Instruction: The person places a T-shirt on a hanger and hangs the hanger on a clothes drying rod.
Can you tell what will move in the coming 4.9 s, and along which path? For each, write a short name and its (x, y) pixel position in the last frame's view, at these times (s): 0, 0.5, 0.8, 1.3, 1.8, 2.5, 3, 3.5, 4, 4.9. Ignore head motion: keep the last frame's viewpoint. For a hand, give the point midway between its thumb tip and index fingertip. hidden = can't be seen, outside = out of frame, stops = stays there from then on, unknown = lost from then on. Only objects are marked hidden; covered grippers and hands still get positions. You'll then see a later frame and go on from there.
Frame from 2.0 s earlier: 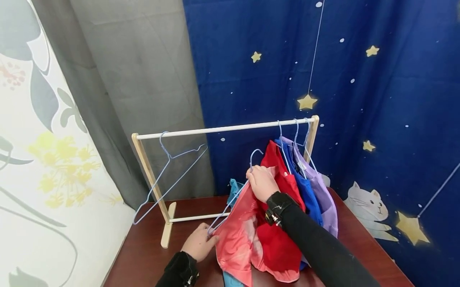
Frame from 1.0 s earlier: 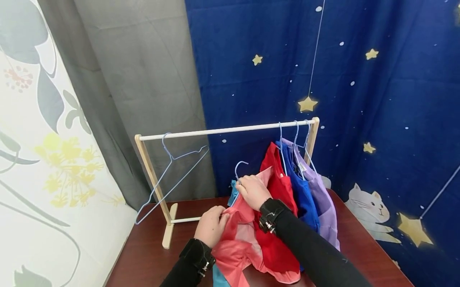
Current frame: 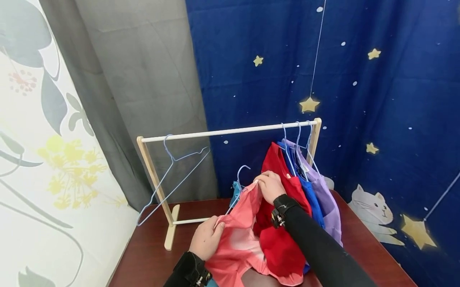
pink T-shirt: (238, 239) (236, 239) (237, 238) (240, 239) (245, 232) (261, 222) (266, 193) (271, 216) (259, 205) (259, 205)
light blue wire hanger: (238, 196) (234, 201) (232, 196) (245, 190) (257, 170) (267, 162) (277, 163) stops
left hand: (225, 226) (219, 234) (221, 228) (228, 240) (251, 234) (275, 207) (286, 212) (267, 215) (234, 221) (162, 195)
right hand: (261, 181) (272, 169) (263, 171) (259, 174) (262, 150) (268, 151) unknown

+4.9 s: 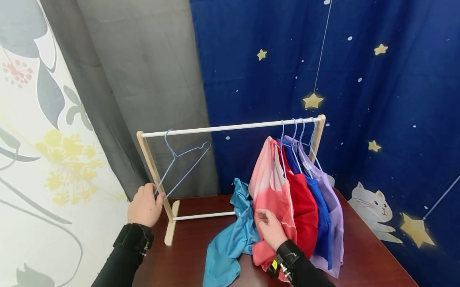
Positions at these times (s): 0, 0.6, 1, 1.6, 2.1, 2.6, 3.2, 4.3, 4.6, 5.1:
light blue wire hanger: (178, 166) (183, 164) (183, 169) (215, 195) (218, 199) (219, 206) (222, 210) (229, 209) (231, 203) (231, 192)
left hand: (163, 192) (176, 194) (178, 206) (205, 229) (213, 235) (216, 241) (215, 246) (220, 243) (224, 233) (224, 221)
right hand: (261, 216) (257, 221) (249, 216) (235, 209) (245, 213) (247, 197) (259, 186) (251, 184) (244, 188) (238, 183)

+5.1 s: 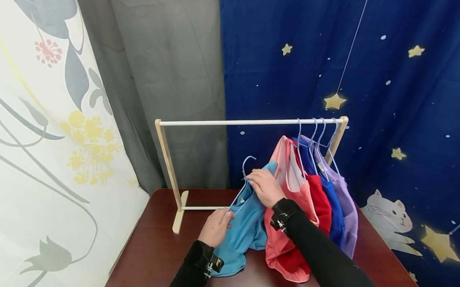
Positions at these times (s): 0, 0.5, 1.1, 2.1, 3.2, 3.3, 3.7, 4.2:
light blue wire hanger: (244, 188) (249, 193) (255, 189) (255, 183) (247, 188) (247, 184) (248, 183) (255, 183)
teal T-shirt: (246, 225) (243, 227) (243, 228) (236, 225) (245, 222) (245, 221) (246, 221) (248, 227)
left hand: (236, 216) (235, 209) (235, 219) (214, 220) (231, 216) (230, 216) (230, 218) (236, 224)
right hand: (251, 179) (252, 178) (258, 174) (259, 171) (251, 175) (253, 172) (260, 166) (269, 166)

